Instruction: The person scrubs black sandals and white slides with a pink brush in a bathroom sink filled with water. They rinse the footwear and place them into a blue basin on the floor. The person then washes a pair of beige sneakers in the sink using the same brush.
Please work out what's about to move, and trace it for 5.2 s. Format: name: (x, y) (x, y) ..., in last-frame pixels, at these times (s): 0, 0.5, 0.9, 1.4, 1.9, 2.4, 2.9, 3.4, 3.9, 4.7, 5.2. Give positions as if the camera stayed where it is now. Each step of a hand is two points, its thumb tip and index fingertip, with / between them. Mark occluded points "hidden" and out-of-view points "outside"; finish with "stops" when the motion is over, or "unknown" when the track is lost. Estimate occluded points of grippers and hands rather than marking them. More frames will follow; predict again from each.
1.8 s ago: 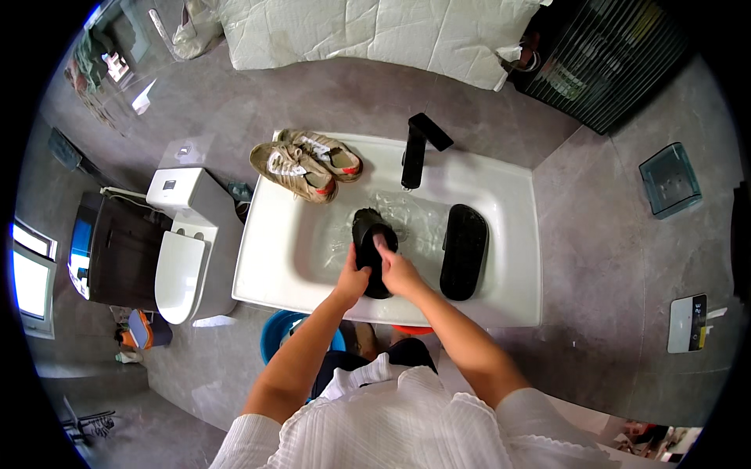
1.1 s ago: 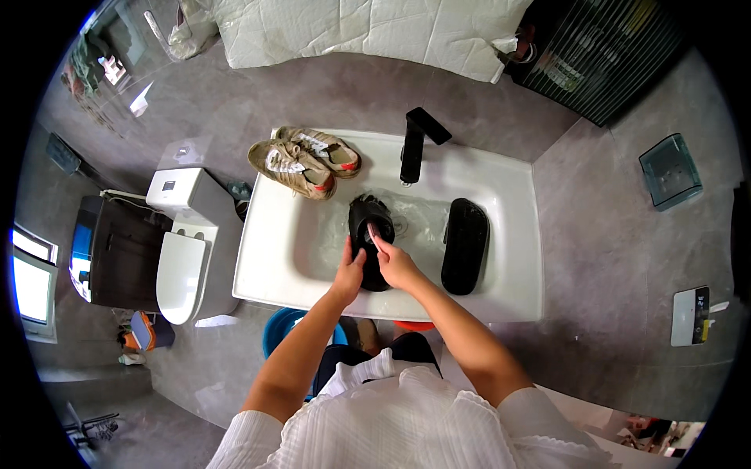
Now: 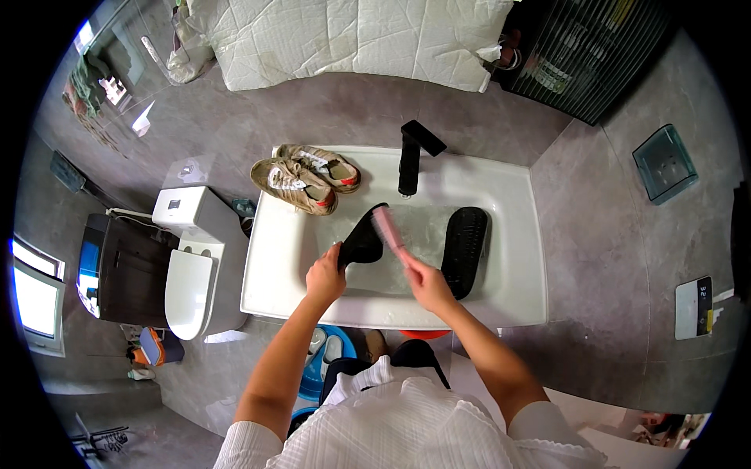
pink scrub brush: (391, 236) (369, 238) (379, 238) (403, 243) (390, 239) (411, 243) (404, 239) (392, 230) (364, 239) (368, 259) (402, 233)
left hand: (342, 267)/(341, 241) (345, 263)/(344, 244) (340, 254)/(335, 253) (339, 260)/(336, 252) (340, 261)/(342, 259) (346, 269)/(347, 260) (350, 276)/(347, 253) (350, 269)/(345, 260) (351, 259)/(340, 234) (349, 254)/(347, 257) (344, 263)/(340, 258)
right hand: (404, 272)/(401, 251) (388, 271)/(379, 248) (398, 270)/(393, 250) (404, 271)/(406, 254) (404, 272)/(400, 249) (418, 275)/(417, 253) (415, 275)/(414, 252) (407, 269)/(397, 248) (396, 273)/(383, 248) (393, 287)/(386, 268) (404, 259)/(399, 243)

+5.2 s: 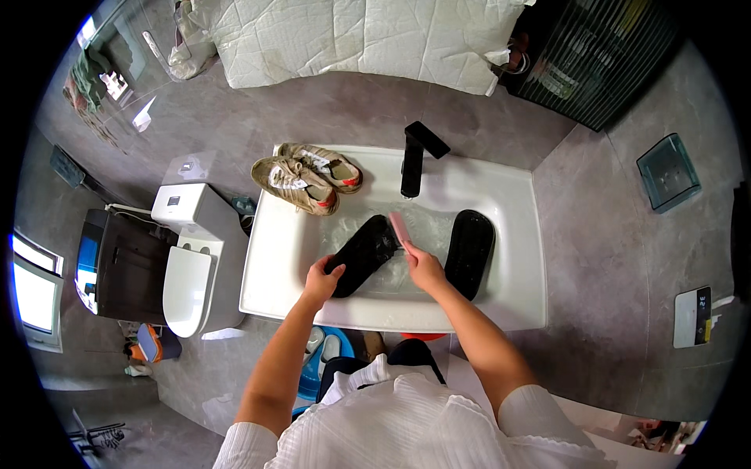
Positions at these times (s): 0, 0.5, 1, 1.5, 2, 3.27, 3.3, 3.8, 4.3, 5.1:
black sandal: (363, 254) (355, 254) (354, 247) (357, 246) (355, 246) (359, 247) (360, 246) (358, 244) (374, 242) (388, 245)
pink scrub brush: (401, 236) (384, 246) (360, 245) (336, 267) (408, 258) (341, 265) (349, 256) (406, 236) (419, 263) (472, 243)
left hand: (343, 265)/(339, 259) (335, 260)/(335, 261) (322, 257)/(327, 247) (296, 253)/(331, 250) (331, 262)/(325, 246) (295, 253)/(328, 246) (296, 251)/(329, 246) (345, 272)/(332, 246) (351, 282)/(357, 257) (382, 279)/(358, 240)
right hand: (403, 261)/(398, 245) (401, 271)/(396, 254) (377, 283)/(367, 260) (369, 288)/(356, 269) (405, 278)/(408, 260) (371, 292)/(356, 274) (374, 283)/(361, 265) (408, 268)/(409, 247) (416, 283)/(421, 265) (462, 273)/(478, 254)

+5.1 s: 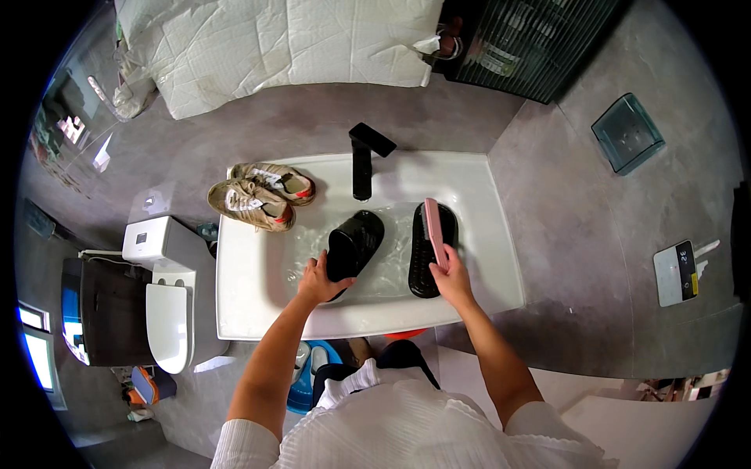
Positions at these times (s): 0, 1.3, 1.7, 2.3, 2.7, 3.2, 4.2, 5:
black sandal: (352, 250) (365, 251) (355, 252) (322, 253) (321, 252) (335, 260) outside outside
black sandal: (428, 250) (415, 260) (400, 242) (381, 240) (374, 240) (391, 240) (267, 437) (311, 466)
pink scrub brush: (435, 234) (494, 235) (494, 235) (494, 235) (494, 235) (494, 235) hidden hidden
left hand: (351, 285)/(322, 249) (360, 262)/(360, 253) (370, 265)/(342, 240) (365, 264)/(330, 245) (373, 270)/(332, 242) (342, 264)/(314, 250) outside (334, 460)/outside
right hand: (431, 267)/(443, 244) (408, 289)/(424, 235) (414, 280)/(400, 235) (415, 279)/(387, 250) (408, 280)/(380, 252) (424, 255)/(399, 231) (276, 432)/(260, 421) (327, 461)/(312, 461)

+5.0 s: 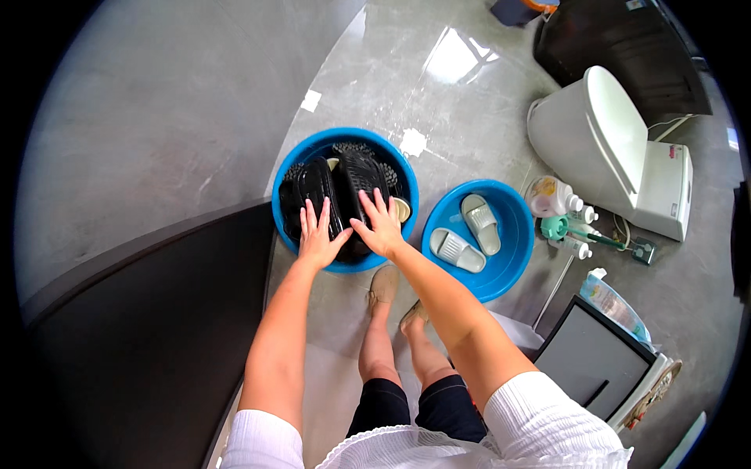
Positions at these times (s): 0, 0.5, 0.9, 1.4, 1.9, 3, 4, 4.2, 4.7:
black sandal: (317, 197) (329, 192) (333, 189) (328, 190) (317, 209) stops
black sandal: (363, 193) (380, 183) (392, 181) (420, 182) (428, 185) (423, 193) (375, 174) (377, 169) (381, 168)
left hand: (350, 234)/(329, 198) (358, 238)/(351, 206) (371, 238)/(366, 206) (375, 241)/(377, 208) (378, 244)/(383, 212) (436, 247)/(442, 226) (372, 219)/(369, 190) (372, 218)/(371, 190) (431, 240)/(442, 223)
right hand: (356, 225)/(364, 192) (366, 225)/(376, 193) (384, 228)/(394, 192) (418, 229)/(432, 205) (406, 226)/(414, 208) (453, 248)/(464, 226) (407, 214)/(400, 189) (409, 205)/(402, 184) (448, 236)/(459, 214)

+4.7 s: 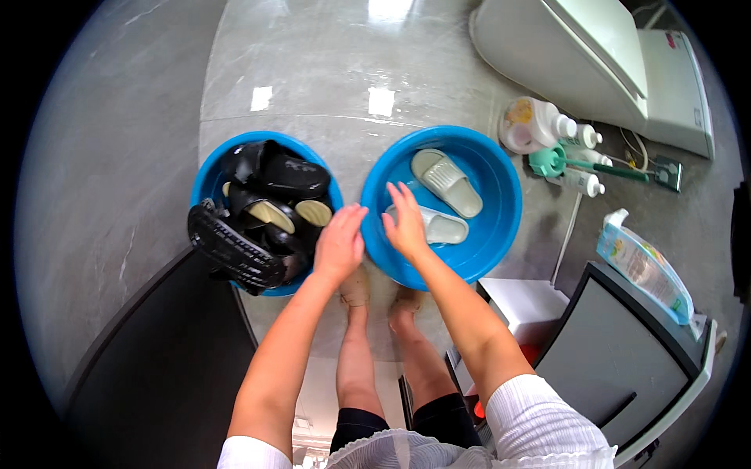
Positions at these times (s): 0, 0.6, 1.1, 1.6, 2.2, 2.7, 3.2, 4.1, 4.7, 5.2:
pink scrub brush: hidden hidden hidden hidden outside outside outside outside (576, 444) (576, 461)
white slide: (434, 226) (420, 222) (424, 221) (414, 218) (662, 410) (638, 442) (608, 432) (641, 433) stops
white slide: (447, 183) (444, 188) (472, 219) (485, 258) (672, 444) (602, 468) (593, 439) (588, 438) (599, 425) (606, 426)
left hand: (357, 237)/(364, 211) (418, 229)/(406, 220) (414, 219)/(397, 210) (416, 222)/(403, 210) (699, 373)/(717, 315) (657, 433)/(677, 391) (604, 419)/(638, 400) (586, 431)/(617, 421) (603, 432)/(621, 396) (596, 436)/(612, 411)
right hand: (389, 218)/(394, 186) (431, 210)/(432, 197) (469, 217)/(474, 219) (486, 248)/(493, 239) (655, 454)/(676, 433) (601, 460)/(613, 457) (584, 434)/(605, 425) outside (568, 452)/(574, 439) outside/(567, 462)

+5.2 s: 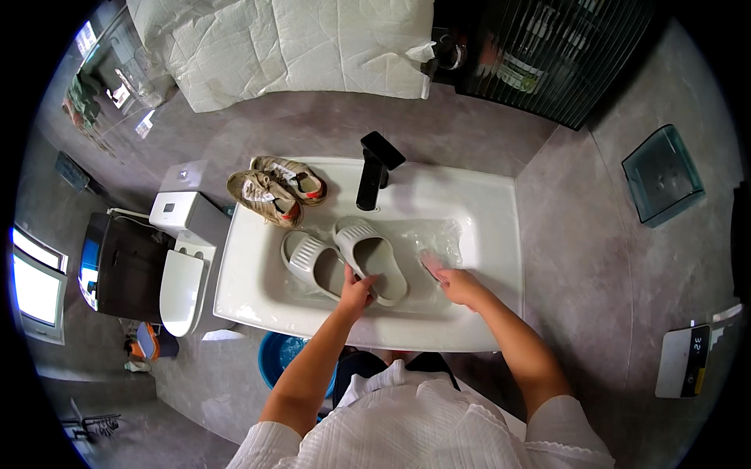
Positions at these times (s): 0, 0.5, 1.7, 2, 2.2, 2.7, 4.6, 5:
pink scrub brush: (433, 265) (383, 248) (398, 270) (418, 282) (421, 261) (373, 243) (364, 285) (386, 257)
white slide: (371, 259) (372, 259) (377, 263) (375, 265) (376, 265) (372, 264) (372, 281) (366, 287)
left hand: (375, 276)/(358, 257) (376, 284)/(353, 259) (378, 286)/(365, 260) (375, 284)/(354, 259) (374, 287)/(355, 260) (375, 285)/(351, 258) (352, 287)/(353, 279) (354, 288)/(354, 279)
right hand: (449, 293)/(437, 275) (391, 267)/(378, 251) (418, 301)/(401, 279) (439, 297)/(427, 276) (425, 277)/(422, 257) (395, 266)/(385, 245) (394, 309)/(381, 289) (404, 283)/(395, 263)

